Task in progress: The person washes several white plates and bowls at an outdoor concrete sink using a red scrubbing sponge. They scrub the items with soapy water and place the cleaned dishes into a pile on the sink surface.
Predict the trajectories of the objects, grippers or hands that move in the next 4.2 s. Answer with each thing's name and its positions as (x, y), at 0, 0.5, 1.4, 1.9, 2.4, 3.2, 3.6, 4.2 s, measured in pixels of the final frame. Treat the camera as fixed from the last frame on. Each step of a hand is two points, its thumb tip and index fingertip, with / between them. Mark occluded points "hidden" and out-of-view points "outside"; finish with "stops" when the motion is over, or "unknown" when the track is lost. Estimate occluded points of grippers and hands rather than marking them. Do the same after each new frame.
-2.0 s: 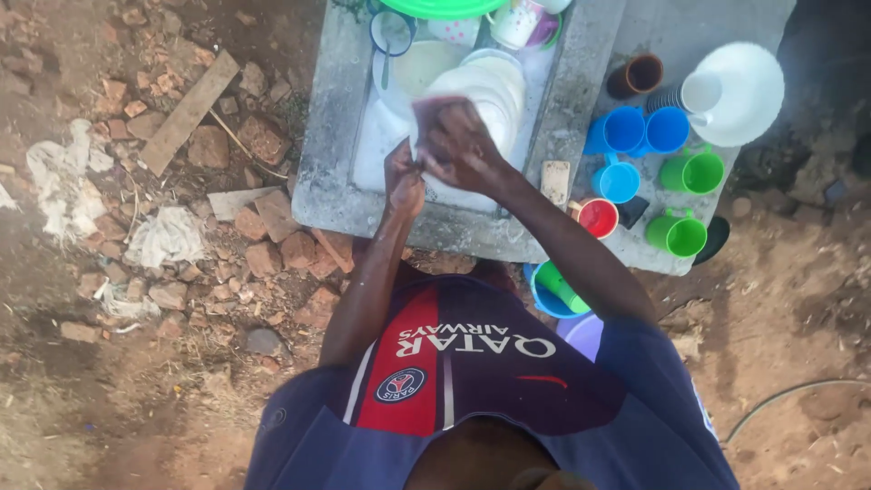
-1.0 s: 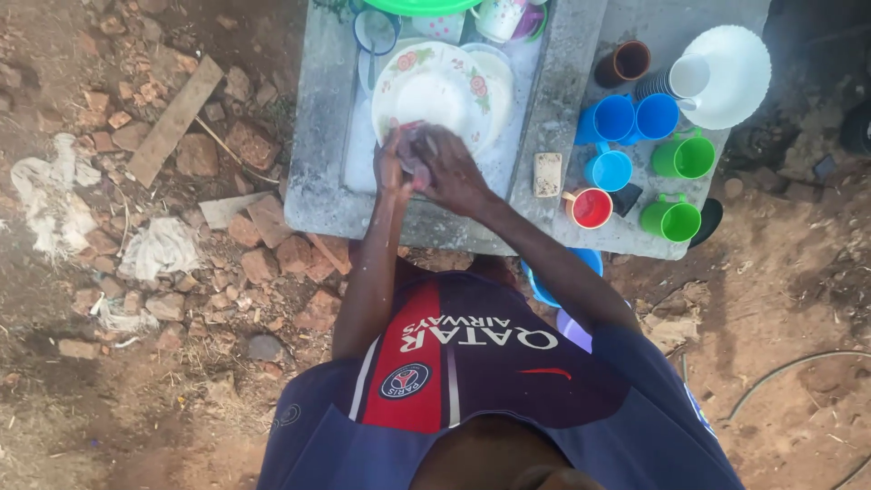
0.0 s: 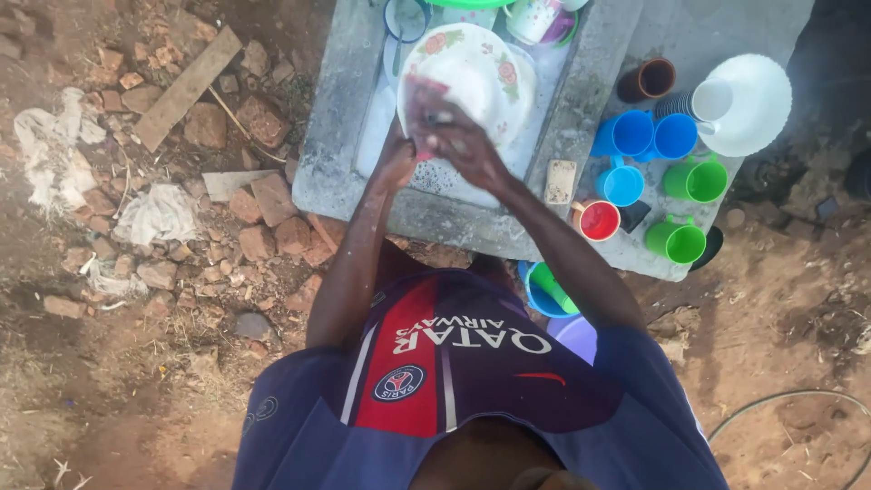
white bowl with floral rim: (460, 84) (477, 122) (456, 107) (457, 85) (483, 147) (432, 89) (433, 107) (447, 135)
red scrubbing sponge: (427, 103) (434, 80) (430, 98) (425, 112) (440, 89) (471, 104) (470, 93) (437, 147)
left hand: (383, 111)/(364, 122) (450, 129)/(413, 72) (424, 113)/(405, 84) (433, 127)/(419, 97) (451, 165)/(427, 119) (389, 107)/(392, 93) (418, 118)/(383, 101) (432, 165)/(400, 134)
right hand: (435, 120)/(417, 112) (437, 85)/(431, 75) (453, 105)/(439, 82) (428, 133)/(431, 96) (433, 101)/(438, 78) (444, 152)/(444, 110) (466, 132)/(451, 102) (442, 162)/(441, 138)

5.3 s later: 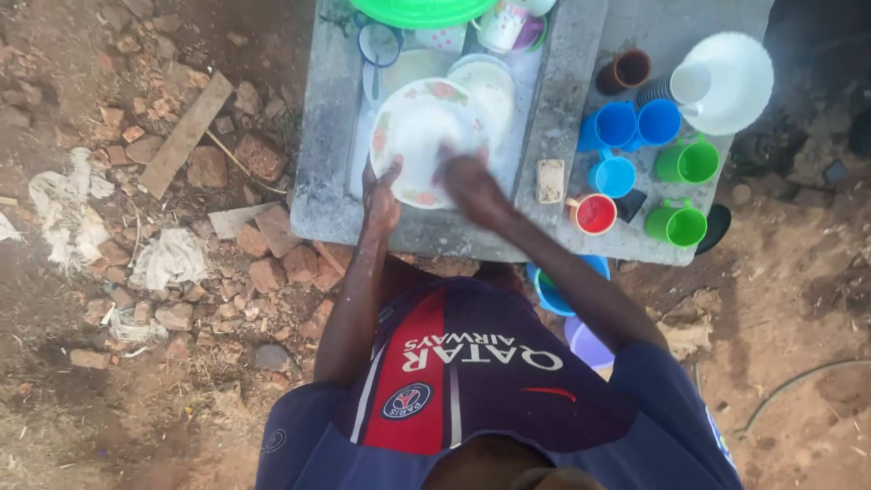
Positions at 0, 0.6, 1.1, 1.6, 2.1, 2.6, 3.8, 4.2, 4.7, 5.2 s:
white bowl with floral rim: (429, 142) (414, 131) (436, 146) (449, 127) (465, 132) (458, 126) (434, 153) (429, 140) (425, 144) (440, 149)
red scrubbing sponge: (452, 161) (446, 141) (445, 90) (499, 95) (548, 100) (430, 147) (479, 135) (459, 163) (429, 188) (479, 121)
left hand: (404, 153)/(381, 134) (401, 156)/(369, 136) (414, 149)/(389, 128) (431, 130)/(417, 111) (423, 151)/(420, 129) (432, 165)/(433, 148) (400, 129)/(396, 120) (376, 144)/(382, 139) (367, 143)/(406, 137) (420, 183)/(416, 176)
right hand: (433, 184)/(429, 171) (436, 181)/(429, 155) (448, 132)/(432, 102) (448, 160)/(459, 143) (537, 93)/(540, 97) (444, 122)/(456, 101) (476, 116)/(480, 114) (469, 144)/(473, 139) (421, 207)/(423, 201) (475, 145)/(472, 131)

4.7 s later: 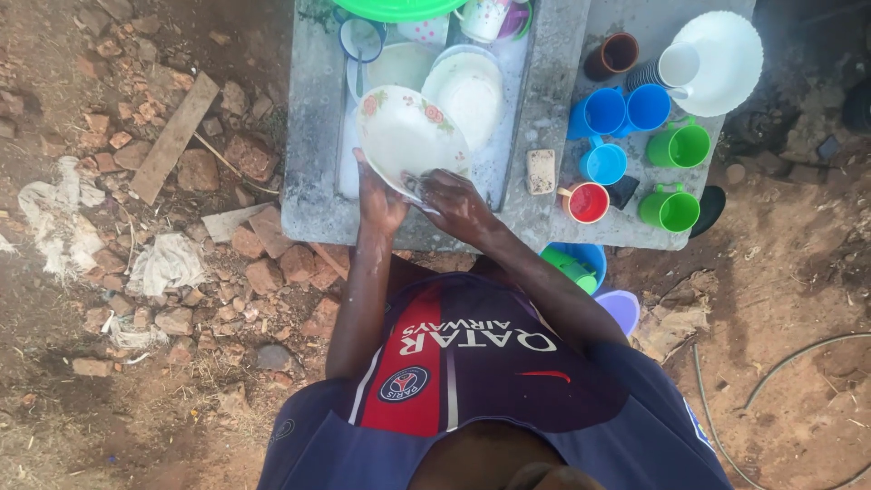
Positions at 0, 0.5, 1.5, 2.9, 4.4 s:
white bowl with floral rim: (412, 142) (429, 144) (415, 156) (439, 183) (428, 176)
red scrubbing sponge: (419, 185) (467, 115) (467, 146) (560, 119) (560, 119)
left hand: (353, 144)/(393, 136) (411, 180)/(406, 173) (397, 160)/(367, 147) (390, 150)/(410, 142) (408, 182)/(399, 171)
right hand: (412, 205)/(413, 199) (463, 139)/(460, 124) (450, 140)/(462, 135) (462, 193)/(462, 175) (451, 212)/(455, 191)

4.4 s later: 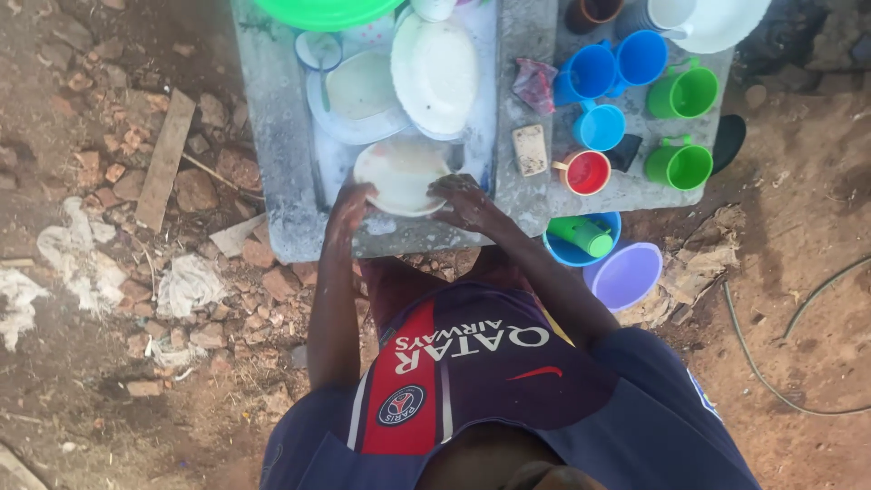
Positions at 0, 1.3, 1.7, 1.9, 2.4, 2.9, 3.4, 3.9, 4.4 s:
white bowl with floral rim: (401, 177) (740, 15) (728, 4) stops
red scrubbing sponge: (535, 84) (535, 84) (535, 84) (535, 84) (532, 103) (470, 176) (451, 114) (476, 114) (444, 117)
white scalloped plate: (435, 72) (435, 72) (435, 72) (435, 72) (453, 81) (420, 100) (473, 100) (471, 104) (455, 139)
left hand: (380, 188)/(371, 176) (535, 178)/(527, 178) (524, 181)/(513, 179) (525, 182)/(513, 181) (434, 98)/(404, 92) (380, 134)/(381, 123) (450, 168)/(441, 134) (478, 173)/(454, 138) (469, 186)/(457, 170)
right hand: (426, 217)/(426, 193) (779, 21)/(781, 23) (769, 58)/(770, 49) (578, 130)/(581, 93) (537, 104)/(531, 96) (458, 161)/(461, 156) (433, 136)/(440, 115) (470, 159)/(477, 154) (446, 157)/(422, 105)

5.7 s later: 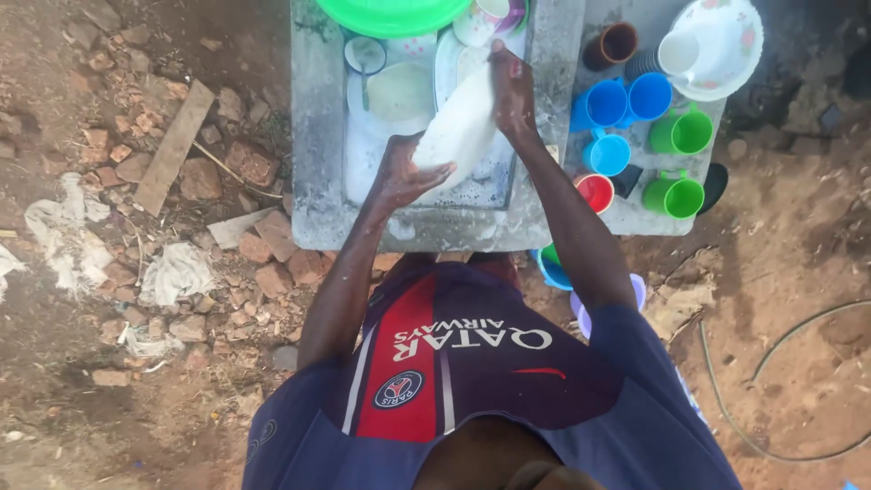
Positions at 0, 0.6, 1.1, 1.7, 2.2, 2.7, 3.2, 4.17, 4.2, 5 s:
red scrubbing sponge: (498, 63) (526, 61) hidden hidden (420, 141) (444, 94) (397, 169) (419, 140) (440, 112) (472, 89)
white scalloped plate: (457, 131) (437, 110) (460, 133) (447, 141) (433, 117) (424, 141) (436, 115) (430, 155) (430, 142) (426, 137)
left hand: (453, 174)/(450, 145) (442, 159)/(422, 133) (425, 172)/(443, 164) (433, 188)/(430, 161) (431, 160)/(426, 134) (428, 164)/(412, 128) (421, 166)/(403, 139) (443, 173)/(429, 174) (439, 173)/(428, 169) (418, 159)/(409, 137)
right hand: (507, 52)/(490, 56) (548, 52)/(548, 41) (493, 95)/(471, 57) (486, 56)/(474, 86) (403, 169)/(416, 143) (436, 137)/(435, 107) (441, 85)/(419, 86) (456, 95)/(456, 81) (457, 87)/(458, 74) (455, 76)/(452, 51)

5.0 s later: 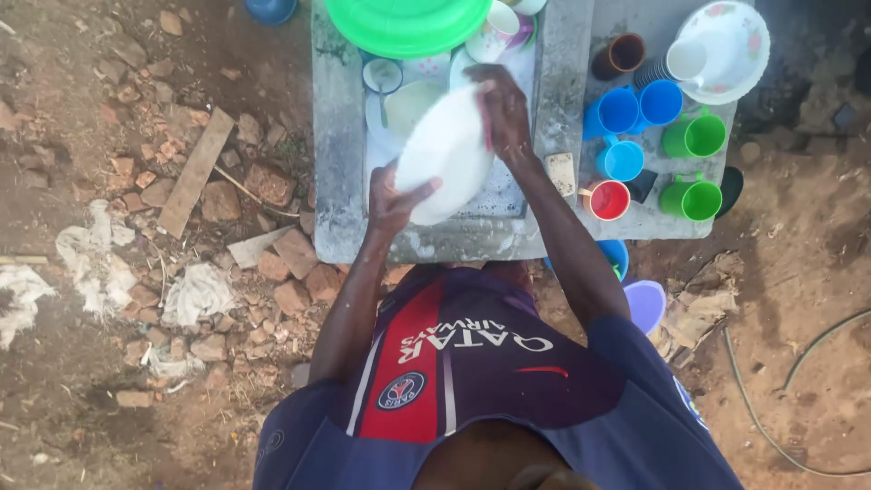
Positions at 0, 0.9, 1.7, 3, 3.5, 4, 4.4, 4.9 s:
red scrubbing sponge: (486, 106) (445, 123) (472, 127) (489, 200) (464, 162) (426, 170) (456, 115) (454, 125)
white scalloped plate: (445, 154) (419, 126) (432, 105) (410, 195) (401, 174) (461, 156) (467, 144) (444, 133)
left hand: (437, 175)/(428, 155) (374, 143)/(375, 130) (394, 146)/(385, 129) (411, 215)/(376, 220) (402, 198)/(375, 197) (443, 193)/(416, 164) (448, 186)/(422, 150) (419, 167)/(404, 154)
right hand: (470, 95)/(466, 72) (444, 105)/(461, 74) (448, 114)/(455, 89) (479, 196)/(482, 184) (469, 160)/(471, 145) (460, 139)/(449, 141) (448, 135)/(444, 135) (454, 143)/(445, 142)

